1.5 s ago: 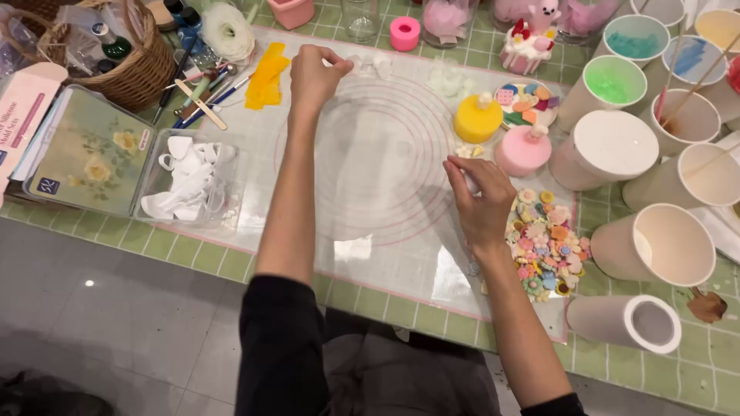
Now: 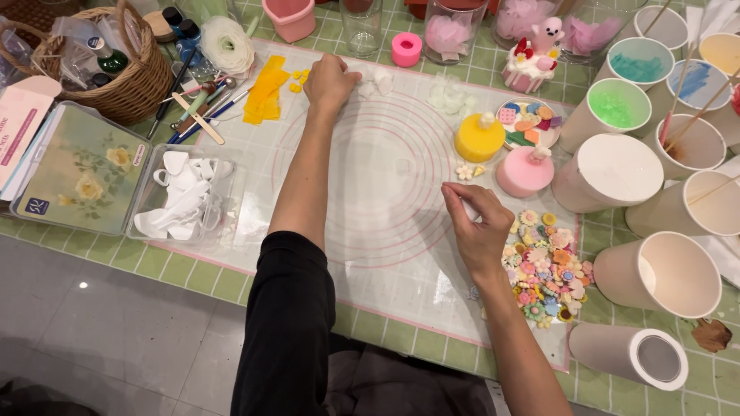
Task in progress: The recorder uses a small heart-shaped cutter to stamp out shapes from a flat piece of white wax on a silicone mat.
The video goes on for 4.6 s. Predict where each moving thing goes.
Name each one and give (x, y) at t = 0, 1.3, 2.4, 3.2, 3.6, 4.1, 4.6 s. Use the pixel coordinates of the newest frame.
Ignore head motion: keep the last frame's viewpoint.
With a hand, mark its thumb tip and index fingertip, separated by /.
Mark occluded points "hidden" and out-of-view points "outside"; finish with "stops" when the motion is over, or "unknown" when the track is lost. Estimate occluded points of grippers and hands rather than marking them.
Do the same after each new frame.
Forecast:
small white hollow mold half: (471, 211) (473, 215) (472, 215) (473, 216) (476, 216) (480, 213) (474, 195)
left hand: (357, 77)/(341, 70) (363, 95)/(362, 83) (385, 88)/(377, 69) (330, 80)/(323, 63) (308, 55)/(303, 47) (293, 44)/(288, 38) (366, 240)/(365, 212)
right hand: (447, 191)/(450, 184) (449, 194)/(451, 187) (447, 194)/(450, 187) (447, 197)/(450, 188) (451, 196)/(453, 188) (458, 191)/(454, 186) (495, 188)/(471, 166)

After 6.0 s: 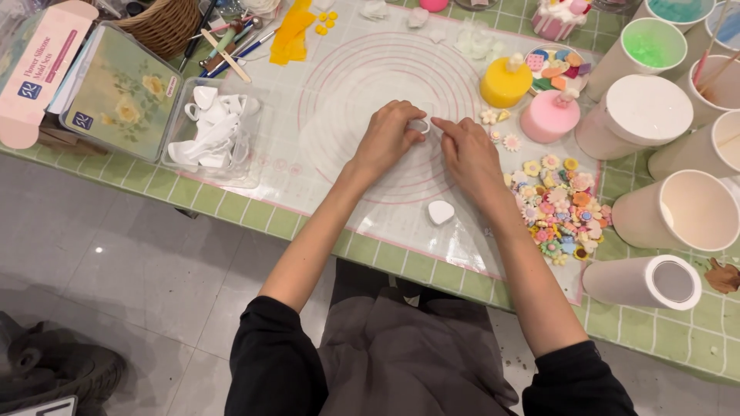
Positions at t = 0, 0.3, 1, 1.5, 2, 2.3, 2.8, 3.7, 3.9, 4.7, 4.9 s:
small heart-shaped cutter: (421, 125) (420, 126) (421, 132) (422, 128) (422, 127) (421, 129) (427, 129) (423, 99) (430, 87) (460, 100) (460, 101)
left hand: (418, 134)/(423, 114) (417, 134)/(426, 109) (422, 139)/(416, 125) (423, 126)/(405, 133) (423, 130)/(406, 134) (414, 132)/(406, 128) (417, 130)/(423, 122) (416, 103)/(423, 93) (421, 87)/(422, 76) (452, 104)/(459, 101) (453, 107)/(459, 103)
right hand: (446, 137)/(435, 121) (439, 141)/(428, 125) (436, 144)/(428, 134) (435, 145)/(430, 128) (437, 144)/(430, 126) (439, 147)/(435, 119) (442, 156)/(431, 145) (447, 156)/(435, 141) (457, 123)/(448, 105) (467, 108)/(463, 93) (467, 107)/(462, 94)

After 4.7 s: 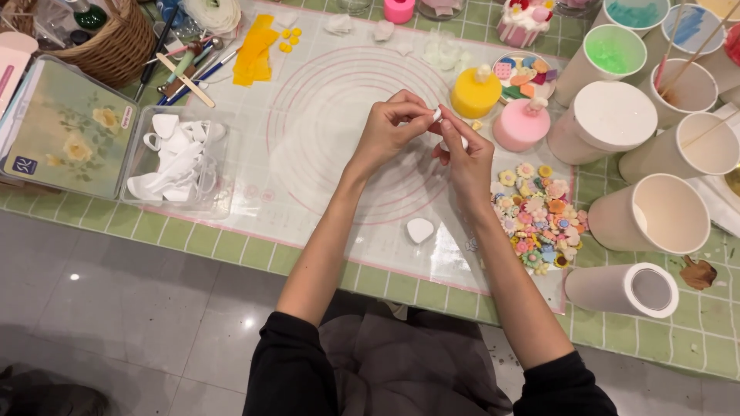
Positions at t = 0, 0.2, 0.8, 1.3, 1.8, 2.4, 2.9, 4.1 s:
small heart-shaped cutter: (437, 114) (437, 116) (436, 118) (400, 123) (406, 127) (413, 132) (415, 133) (440, 209)
small white hollow mold half: (464, 141) (463, 141) (466, 140) (465, 142) (453, 140) (449, 139) (447, 141) (474, 132)
thin white wax petal: hidden hidden (437, 127) (436, 132) (444, 131) (448, 136) hidden (474, 131)
left hand: (429, 120)/(436, 116) (430, 122)/(436, 118) (431, 118)/(428, 111) (409, 103)/(412, 109) (435, 125)/(439, 123) (444, 128)/(440, 126) (446, 127)/(434, 119) (420, 249)/(431, 224)
right hand: (444, 124)/(440, 107) (445, 122)/(439, 109) (444, 130)/(443, 114) (442, 133)/(438, 123) (467, 126)/(449, 116) (468, 123)/(439, 112) (460, 127)/(448, 108) (493, 119)/(475, 107)

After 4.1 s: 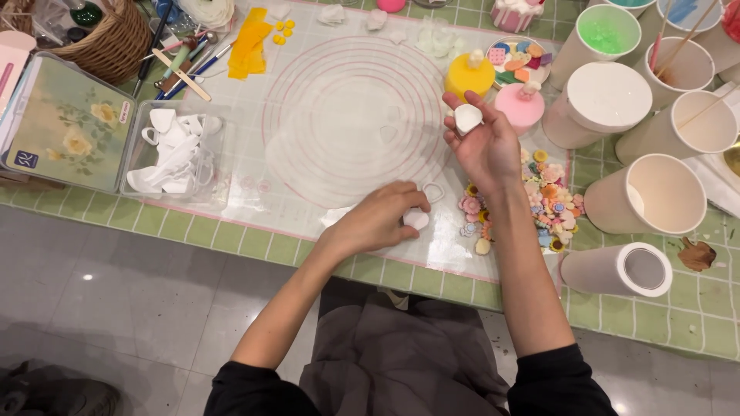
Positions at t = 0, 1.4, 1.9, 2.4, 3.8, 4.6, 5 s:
small white domed mold half: (416, 218) (454, 108) (455, 107) (458, 114) (444, 110) (402, 105) (407, 125)
small white hollow mold half: (467, 118) (456, 118) (455, 117) (459, 120) (456, 111) (457, 115) (451, 121)
thin white wax petal: (467, 117) hidden hidden hidden hidden (457, 112) (448, 116)
left hand: (414, 236)/(424, 212) (454, 129)/(444, 86) (458, 126)/(456, 106) (457, 123)/(457, 113) (430, 108)/(442, 92) (394, 98)/(404, 85) (436, 118)/(441, 102)
right hand: (485, 104)/(467, 93) (470, 115)/(463, 93) (460, 119)/(456, 94) (473, 120)/(463, 108) (452, 119)/(453, 83) (485, 108)/(449, 103) (468, 115)/(444, 111)

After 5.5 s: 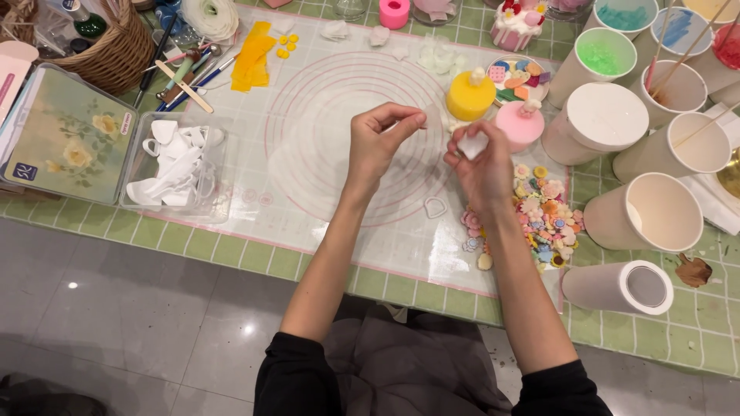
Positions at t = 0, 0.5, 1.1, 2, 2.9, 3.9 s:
left hand: (420, 119)/(421, 116) (426, 129)/(430, 116) (419, 127)/(424, 127) (424, 126)/(430, 120) (363, 53)/(358, 52) (393, 103)/(392, 83)
right hand: (486, 123)/(472, 132) (449, 137)/(456, 124) (434, 147)/(444, 128) (444, 140)/(451, 135) (492, 139)/(485, 125) (474, 143)/(469, 131)

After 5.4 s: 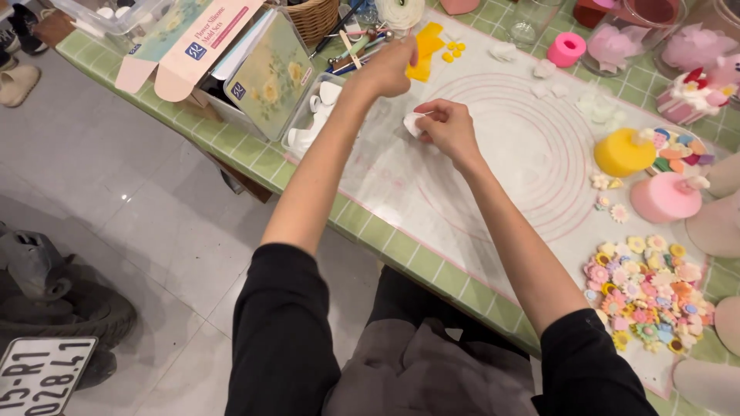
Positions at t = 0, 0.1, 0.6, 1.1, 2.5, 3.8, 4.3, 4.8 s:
small white hollow mold half: (414, 124) (408, 118) (393, 119) stops
large white petal cutter: hidden hidden hidden hidden (398, 74) (416, 103) stops
large white petal mold half: hidden hidden hidden hidden hidden (485, 153) (485, 161) (501, 176)
large white petal mold half: hidden hidden hidden hidden hidden hidden (326, 122) (470, 168)
left hand: (400, 80)/(410, 59) (398, 86)/(406, 71) (344, 150)/(362, 125) (326, 83)/(327, 72) (308, 118)/(308, 104) (332, 129)/(338, 121) (332, 140)/(328, 118) (459, 170)/(474, 150)
right hand: (419, 121)/(415, 113) (416, 116)/(411, 109) (400, 114)/(400, 107) (388, 94)/(390, 87) (402, 61)/(402, 47) (510, 133)/(469, 129) (510, 142)/(470, 137) (528, 163)/(488, 154)

